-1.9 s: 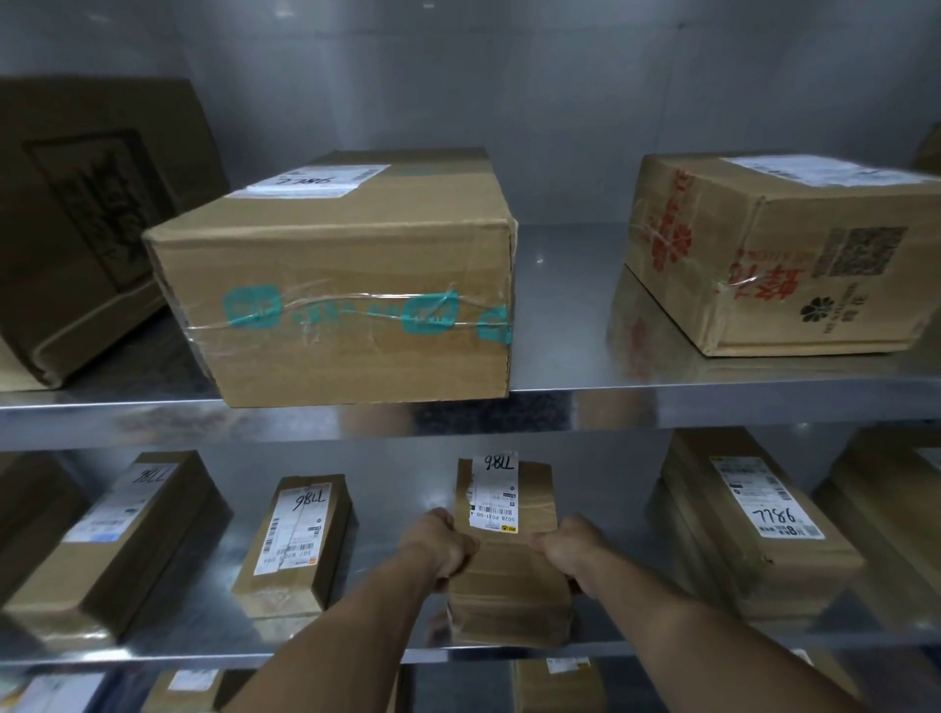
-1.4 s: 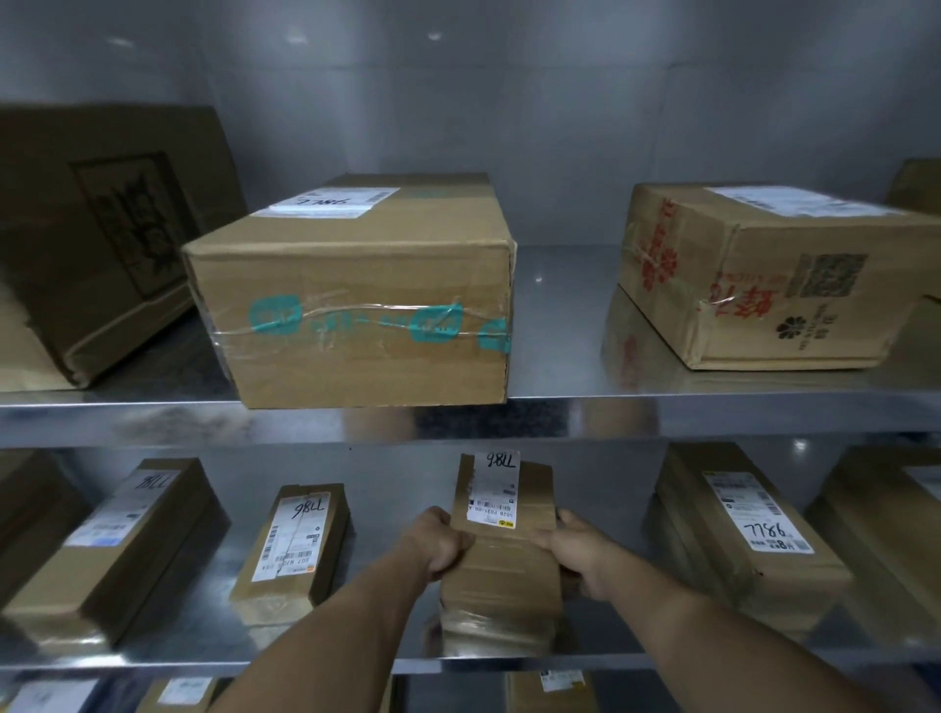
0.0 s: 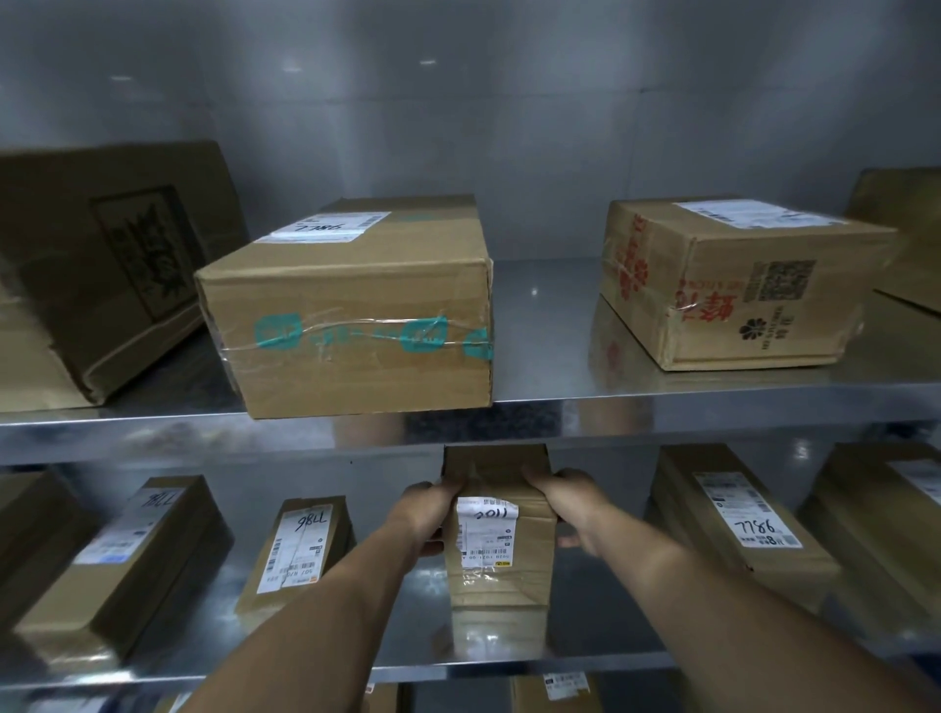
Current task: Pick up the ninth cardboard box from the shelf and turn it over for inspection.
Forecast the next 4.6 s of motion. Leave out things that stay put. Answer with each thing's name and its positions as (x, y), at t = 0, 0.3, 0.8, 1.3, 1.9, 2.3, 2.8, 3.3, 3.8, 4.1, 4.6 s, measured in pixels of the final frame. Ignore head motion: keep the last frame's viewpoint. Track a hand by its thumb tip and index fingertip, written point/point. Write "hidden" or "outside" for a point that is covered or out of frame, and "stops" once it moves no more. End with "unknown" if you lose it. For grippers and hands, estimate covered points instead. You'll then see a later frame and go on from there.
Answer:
small taped cardboard box with a label overhanging one end: (500, 525) (499, 527) (498, 524) (496, 504) (500, 543) (499, 547) (504, 536) (489, 528) (488, 537) (492, 546) (493, 546)
left hand: (464, 469)/(466, 502) (464, 479)/(460, 502) (460, 481)/(463, 503) (429, 447)/(445, 495) (475, 540)/(462, 560) (471, 549)/(464, 578) (440, 520)/(441, 563) (442, 488)/(467, 511) (463, 513)/(455, 525) (472, 528)/(458, 534) (472, 527)/(457, 530)
right hand: (519, 466)/(531, 484) (517, 474)/(530, 488) (517, 467)/(531, 483) (544, 446)/(530, 470) (513, 545)/(532, 535) (515, 559)/(535, 543) (532, 546)/(541, 538) (533, 538)/(525, 507) (491, 504)/(499, 531) (500, 534)/(514, 551) (502, 535)/(510, 547)

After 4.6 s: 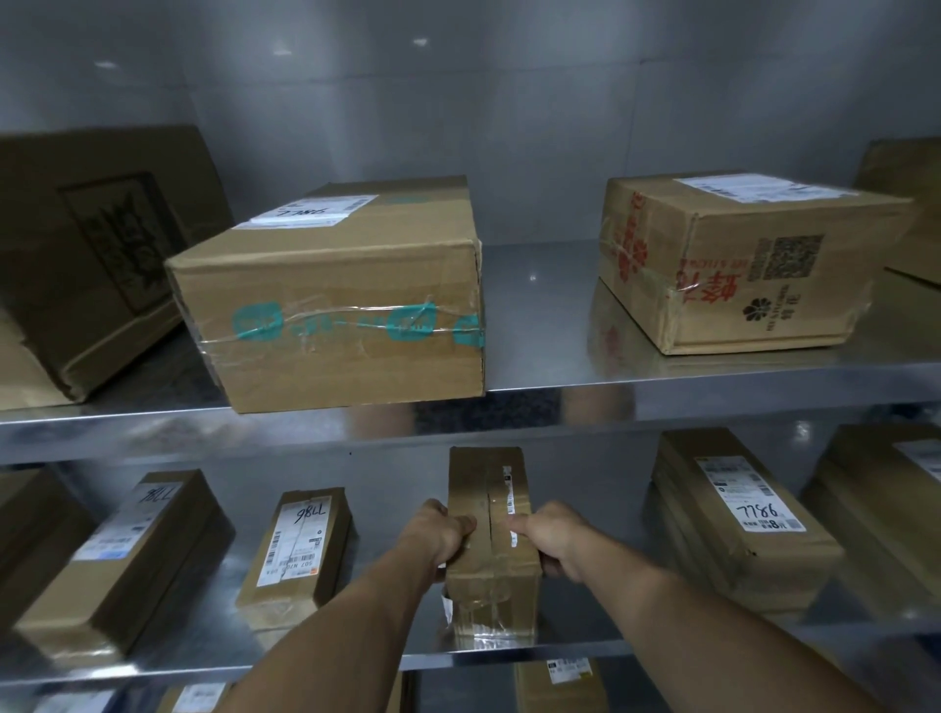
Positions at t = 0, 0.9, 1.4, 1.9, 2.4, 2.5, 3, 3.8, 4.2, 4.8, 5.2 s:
small taped cardboard box with a label overhanging one end: (493, 535) (484, 518) (484, 524) (485, 513) (479, 506) (481, 513) (492, 532) (490, 525) (482, 519) (477, 514) (496, 522)
left hand: (471, 517)/(456, 521) (449, 454)/(463, 498) (457, 484)/(461, 508) (455, 473)/(461, 491) (423, 443)/(449, 494) (429, 447)/(458, 494) (470, 524)/(471, 539) (431, 496)/(425, 519) (420, 479)/(442, 508) (420, 478)/(445, 499) (443, 505)/(460, 516)
right hand: (502, 524)/(509, 536) (494, 460)/(499, 488) (490, 485)/(501, 498) (520, 435)/(513, 483) (535, 429)/(516, 484) (526, 430)/(513, 480) (488, 526)/(505, 526) (519, 518)/(513, 526) (531, 506)/(532, 472) (522, 479)/(513, 492) (545, 497)/(549, 498)

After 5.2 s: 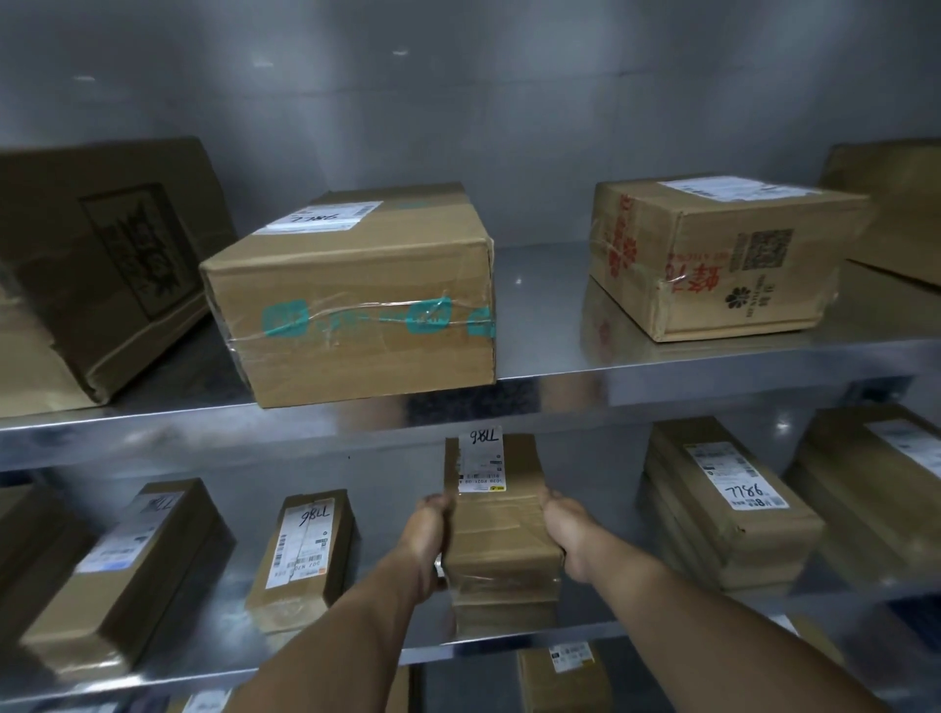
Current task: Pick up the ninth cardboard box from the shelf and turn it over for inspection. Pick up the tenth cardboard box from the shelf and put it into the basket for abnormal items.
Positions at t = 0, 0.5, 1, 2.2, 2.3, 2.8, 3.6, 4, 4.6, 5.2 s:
small taped cardboard box with a label overhanging one end: (500, 513) (615, 480) outside outside outside outside outside outside outside outside
left hand: (450, 498)/(466, 508) (554, 451)/(569, 434) outside outside outside outside outside outside outside (929, 601)/(923, 590)
right hand: (546, 487)/(549, 488) (661, 438)/(649, 457) outside outside outside outside outside outside outside outside/(925, 586)

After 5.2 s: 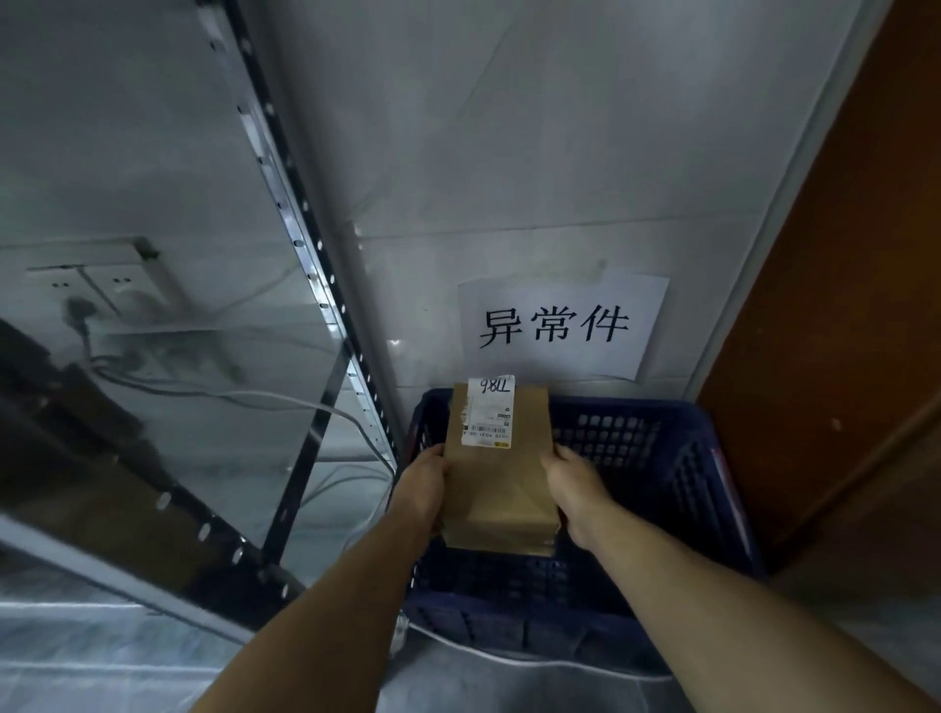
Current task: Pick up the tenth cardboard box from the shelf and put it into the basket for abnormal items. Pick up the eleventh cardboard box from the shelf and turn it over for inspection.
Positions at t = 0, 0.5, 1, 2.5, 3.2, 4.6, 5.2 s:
small taped cardboard box with a label overhanging one end: (500, 466) (484, 485) (474, 506) (441, 412) (441, 412) hidden hidden
left hand: (445, 465)/(466, 449) (445, 469)/(450, 486) (458, 497)/(456, 512) outside unknown
right hand: (535, 450)/(527, 450) (519, 481)/(503, 490) (497, 498)/(498, 509) outside unknown

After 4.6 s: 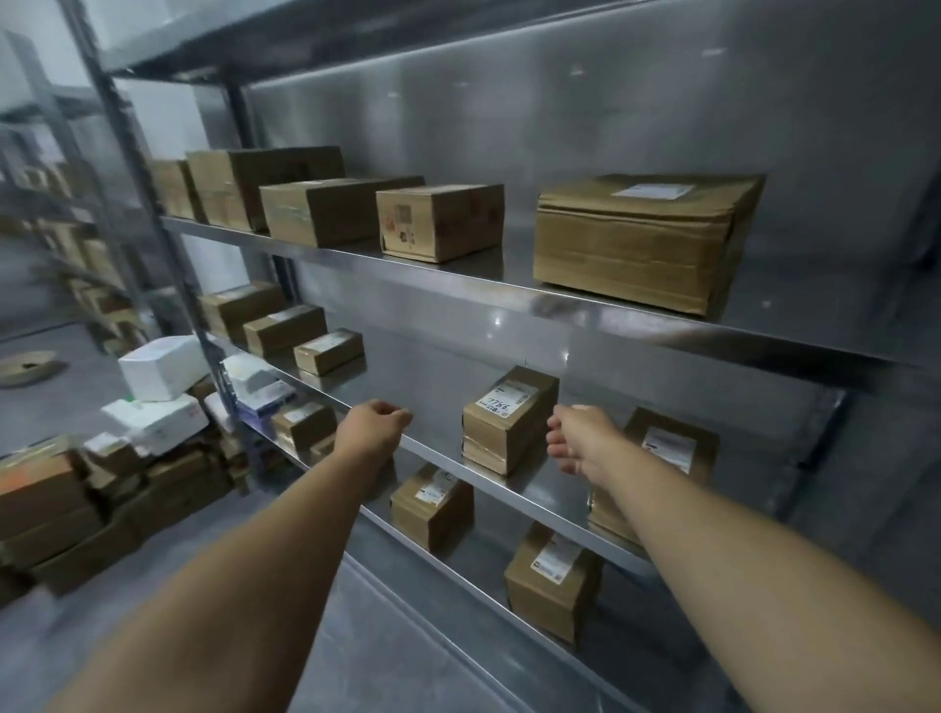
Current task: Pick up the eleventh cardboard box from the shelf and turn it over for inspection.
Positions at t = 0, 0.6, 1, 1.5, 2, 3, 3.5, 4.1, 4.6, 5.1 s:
left hand: (408, 412)/(406, 418) (443, 368)/(441, 376) (463, 379)/(463, 387) (477, 383)/(487, 400) (473, 374)/(482, 386) (467, 368)/(474, 396) (465, 374)/(472, 392) (464, 353)/(478, 368) (465, 356)/(478, 374) (457, 348)/(467, 353)
right hand: (558, 414)/(549, 427) (548, 389)/(541, 397) (508, 396)/(505, 403) (518, 401)/(506, 418) (521, 390)/(504, 403) (503, 397)/(492, 403) (503, 395)/(498, 403) (516, 366)/(509, 379) (512, 375)/(510, 383) (530, 393)/(521, 393)

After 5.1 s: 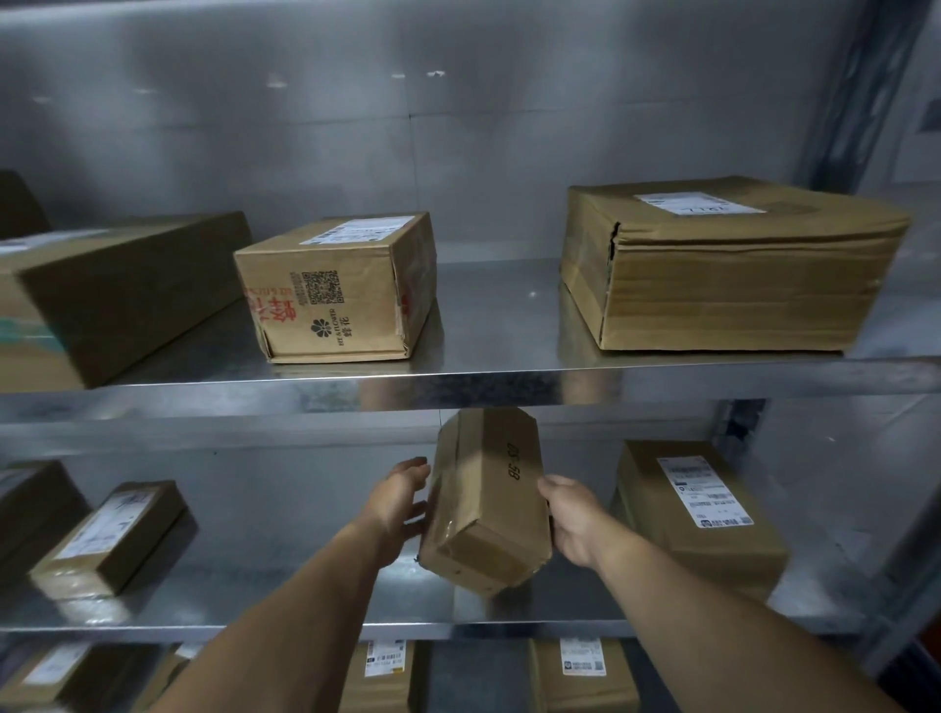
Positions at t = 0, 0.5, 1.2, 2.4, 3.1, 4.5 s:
narrow cardboard box with a white 7786 label: (487, 500) (479, 496) (483, 503) (478, 503) (476, 509) (480, 527)
left hand: (425, 465)/(428, 462) (434, 466)/(446, 455) (423, 473)/(443, 482) (424, 488)/(444, 493) (435, 460)/(442, 473) (442, 514)/(459, 501)
right hand: (541, 483)/(522, 486) (515, 471)/(505, 490) (518, 490)/(518, 512) (523, 488)/(532, 501) (507, 461)/(504, 473) (516, 506)/(505, 527)

